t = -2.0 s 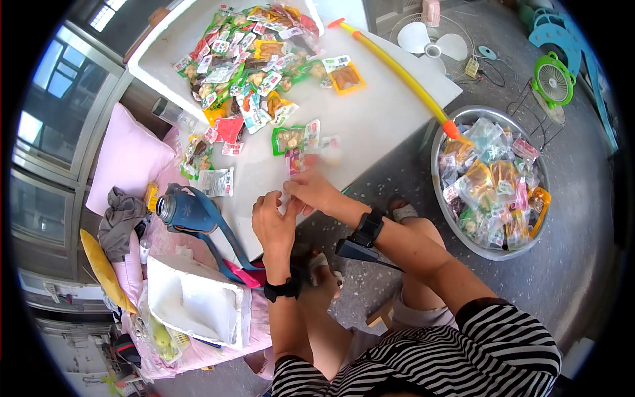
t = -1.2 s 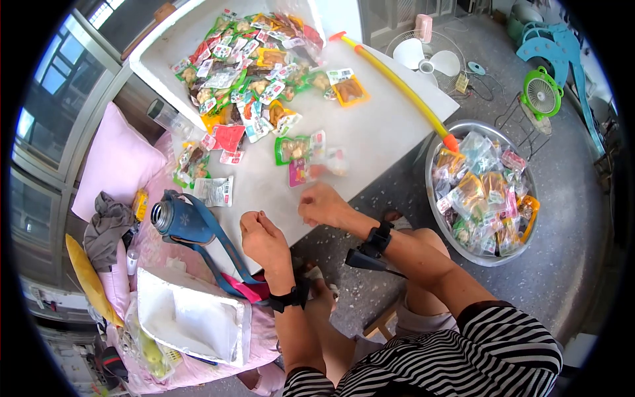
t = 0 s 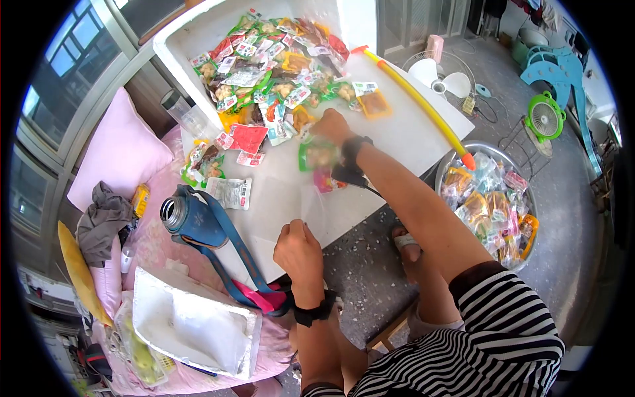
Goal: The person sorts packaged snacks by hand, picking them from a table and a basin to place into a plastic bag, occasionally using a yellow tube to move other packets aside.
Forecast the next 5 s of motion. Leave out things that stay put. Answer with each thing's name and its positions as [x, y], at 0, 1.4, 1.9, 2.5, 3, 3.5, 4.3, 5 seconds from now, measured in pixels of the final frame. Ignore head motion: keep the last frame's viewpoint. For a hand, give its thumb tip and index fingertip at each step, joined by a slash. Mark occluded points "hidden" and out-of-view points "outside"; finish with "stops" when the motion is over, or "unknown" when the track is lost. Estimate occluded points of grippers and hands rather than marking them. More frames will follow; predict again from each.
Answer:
clear plastic zip bag: [288, 206] [307, 213] [307, 208] [303, 203] [296, 203] [291, 208] [293, 216] [289, 219]
yellow snack packet: [304, 119] [317, 215] [296, 201] [286, 199] [282, 200] [281, 202] [282, 206] [273, 200]
yellow snack packet: [372, 101] [372, 101] [372, 101] [372, 101] [380, 111] [385, 149] [346, 232] [286, 229]
left hand: [303, 225]/[302, 230] [322, 221]/[321, 209] [326, 223]/[324, 211] [311, 224]/[311, 213] [311, 225]/[311, 214] [311, 224]/[308, 214] [311, 226]/[310, 221] [315, 227]/[314, 224]
right hand: [312, 129]/[320, 124] [342, 202]/[347, 210] [332, 204]/[327, 207] [366, 139]/[369, 133] [363, 142]/[369, 117] [388, 144]/[397, 123] [363, 202]/[360, 204] [325, 216]/[322, 222]

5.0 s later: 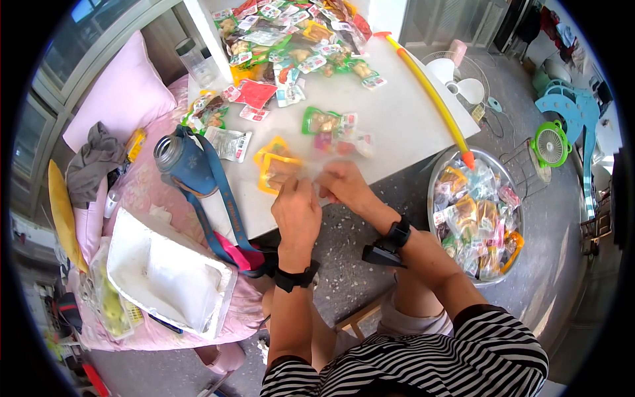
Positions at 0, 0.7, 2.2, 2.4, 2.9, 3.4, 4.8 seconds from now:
clear plastic zip bag: [285, 171] [284, 191] [278, 170] [278, 167] [278, 171] stops
yellow snack packet: [283, 174] [278, 193] [269, 173] [270, 171] [268, 175] stops
yellow tube with orange ends: [431, 91] [431, 91] [428, 89] [424, 97] [438, 99] [384, 24] [390, 73]
left hand: [309, 186]/[309, 183] [309, 396]/outside [306, 193]/[297, 182] [317, 195]/[299, 178] [308, 193]/[304, 190] stops
right hand: [320, 179]/[316, 184] [354, 180]/[350, 182] [451, 142]/[452, 141] [448, 147]/[447, 143] [445, 164]/[442, 164] [404, 65]/[406, 53] [433, 136]/[432, 110]

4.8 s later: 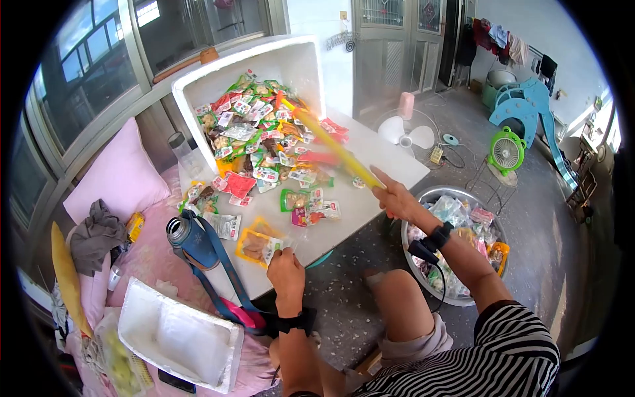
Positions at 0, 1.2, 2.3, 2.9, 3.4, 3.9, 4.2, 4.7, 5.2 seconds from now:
yellow snack packet: hidden hidden hidden hidden hidden [320, 173] [331, 180] [353, 180] [324, 253]
yellow tube with orange ends: [337, 151] [339, 189] [341, 202] [384, 152] [373, 144] [385, 154] stops
pile of assorted snack packets: [266, 134] [265, 148] [279, 150] stops
left hand: [292, 257]/[291, 255] [290, 256]/[290, 258] [290, 254]/[288, 257] [291, 255]/[289, 255] [292, 259]/[291, 258] [286, 268]/[285, 269] [290, 264]/[288, 266] [291, 257]/[290, 257] [290, 256]/[290, 252]
right hand: [375, 189]/[372, 170] [407, 245]/[398, 219] [419, 261]/[412, 236] [419, 192]/[417, 174] [398, 180]/[399, 171] [329, 166]/[325, 169] [347, 180]/[350, 186] [369, 190]/[366, 186] [337, 241]/[324, 230]

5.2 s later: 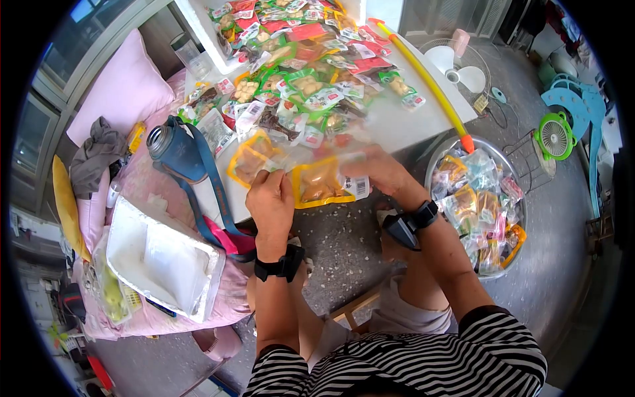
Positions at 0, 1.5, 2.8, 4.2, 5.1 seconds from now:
clear plastic zip bag: [260, 161] [260, 160] [276, 162] [464, 222] [457, 210]
yellow snack packet: [328, 182] [254, 157] hidden hidden hidden
left hand: [284, 179]/[284, 174] [284, 185]/[284, 180] [303, 189]/[301, 183] [282, 175]/[279, 163] [185, 237]/[180, 232]
right hand: [347, 171]/[334, 152] [297, 169]/[290, 173] [285, 163]/[288, 164] [450, 255]/[450, 257] [292, 176]/[280, 178]

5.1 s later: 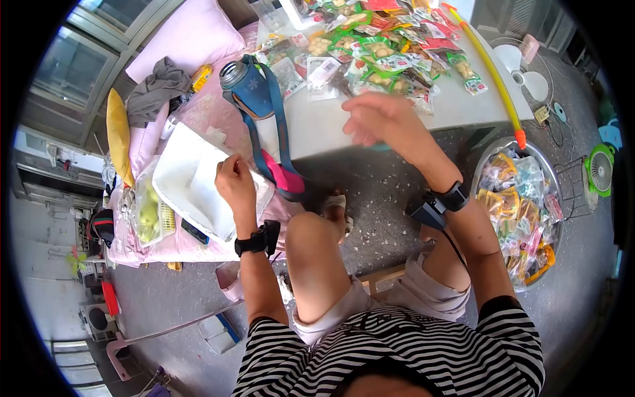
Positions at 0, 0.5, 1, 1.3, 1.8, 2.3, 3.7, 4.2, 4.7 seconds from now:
clear plastic zip bag: hidden [210, 181] [335, 145] [338, 116] [328, 116] [325, 119] [320, 116] [330, 119] [335, 114]
dark snack packet with white label: [335, 78] [335, 78] [335, 78] [335, 78] [335, 78] [335, 78] [349, 93] [388, 108] [387, 120]
left hand: [242, 161]/[238, 156] [213, 197]/[211, 193] [321, 172]/[335, 155] [334, 130]/[329, 120] [355, 136]/[346, 134] [342, 123]/[345, 128] [336, 131]/[334, 126] [350, 126]/[349, 125] [351, 121]/[351, 114]
right hand: [360, 111]/[348, 113] [377, 124]/[372, 130] [371, 124]/[364, 133] [363, 123]/[359, 133] [350, 119]/[355, 129] [352, 108]/[351, 124] [380, 90]/[381, 93] [434, 119]/[439, 123] [429, 134]/[433, 139]

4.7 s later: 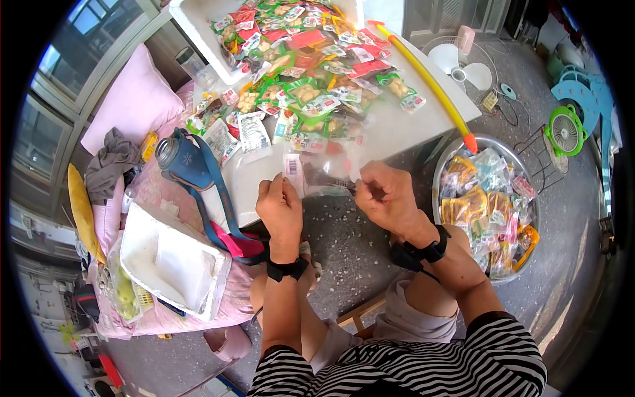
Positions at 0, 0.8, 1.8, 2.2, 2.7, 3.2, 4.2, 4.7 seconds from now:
dark snack packet with white label: [317, 175] [266, 191] [252, 184] [252, 184] [251, 183] [250, 186] stops
dark snack packet with white label: hidden hidden [358, 92] [363, 94] [343, 176] [314, 173] [258, 174] [261, 174]
left hand: [283, 182]/[282, 175] [299, 190]/[301, 178] [288, 190]/[288, 179] [286, 188]/[286, 178] [284, 186]/[284, 177] [291, 188]/[290, 178] [285, 191]/[288, 179] [289, 192]/[287, 184]
right hand: [360, 181]/[366, 186] [308, 184]/[306, 191] [372, 105]/[372, 104] [401, 106]/[399, 115] [376, 147]/[375, 157] [344, 155]/[343, 163] [293, 176]/[292, 183] [364, 116]/[362, 121]

